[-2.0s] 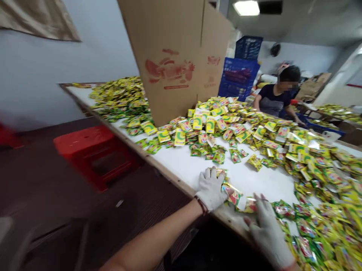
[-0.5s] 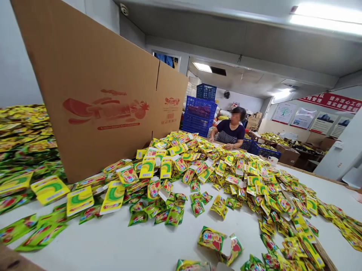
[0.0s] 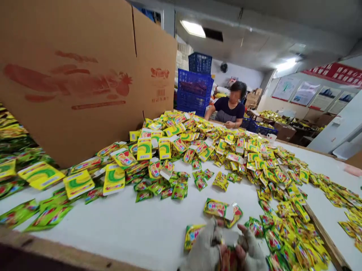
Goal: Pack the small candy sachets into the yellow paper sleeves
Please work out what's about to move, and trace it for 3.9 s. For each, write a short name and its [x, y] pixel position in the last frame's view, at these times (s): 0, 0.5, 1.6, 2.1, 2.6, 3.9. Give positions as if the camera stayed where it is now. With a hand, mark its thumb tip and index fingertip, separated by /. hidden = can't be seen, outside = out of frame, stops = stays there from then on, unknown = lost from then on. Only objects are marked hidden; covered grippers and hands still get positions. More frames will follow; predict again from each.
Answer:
yellow paper sleeve: [227, 257] [232, 266] [244, 258] hidden hidden hidden
yellow paper sleeve: [216, 209] [216, 209] [235, 225] [233, 262] [232, 264] hidden
yellow paper sleeve: [195, 236] [195, 236] [195, 236] [195, 236] [195, 236] [211, 251]
left hand: [225, 247]/[226, 230] [231, 242]/[229, 246] [231, 220]/[231, 216] [229, 252]/[230, 245] [233, 244]/[233, 249] [211, 253]/[207, 245]
right hand: [236, 242]/[231, 234] [238, 248]/[234, 246] [242, 231]/[247, 229] [242, 255]/[238, 252] [240, 247]/[235, 247] [238, 253]/[234, 246]

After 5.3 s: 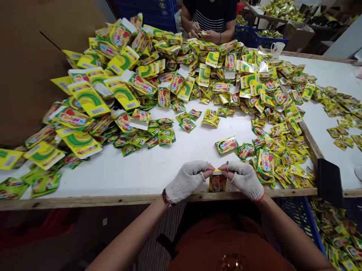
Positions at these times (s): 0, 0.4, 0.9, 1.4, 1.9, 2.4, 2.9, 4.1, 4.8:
yellow paper sleeve: hidden hidden [236, 174] hidden hidden hidden [248, 171] [286, 204] hidden
yellow paper sleeve: [217, 181] [223, 181] hidden hidden hidden hidden hidden [316, 204] hidden
yellow paper sleeve: [227, 145] [227, 145] [222, 149] [219, 175] [221, 179] [220, 181] [225, 176] [253, 177] [263, 173]
left hand: [213, 171]/[216, 173] [219, 173]/[221, 175] [227, 157]/[219, 150] [213, 174]/[215, 166] [218, 169]/[219, 165] [216, 171]/[219, 174] [223, 168]/[220, 157] [257, 174]/[248, 164] [258, 169]/[269, 169]
right hand: [223, 172]/[219, 171] [231, 178]/[222, 177] [245, 165]/[243, 162] [226, 172]/[225, 163] [230, 166]/[227, 164] [227, 171]/[223, 171] [253, 168]/[251, 159] [290, 213]/[277, 198] [341, 229]/[319, 214]

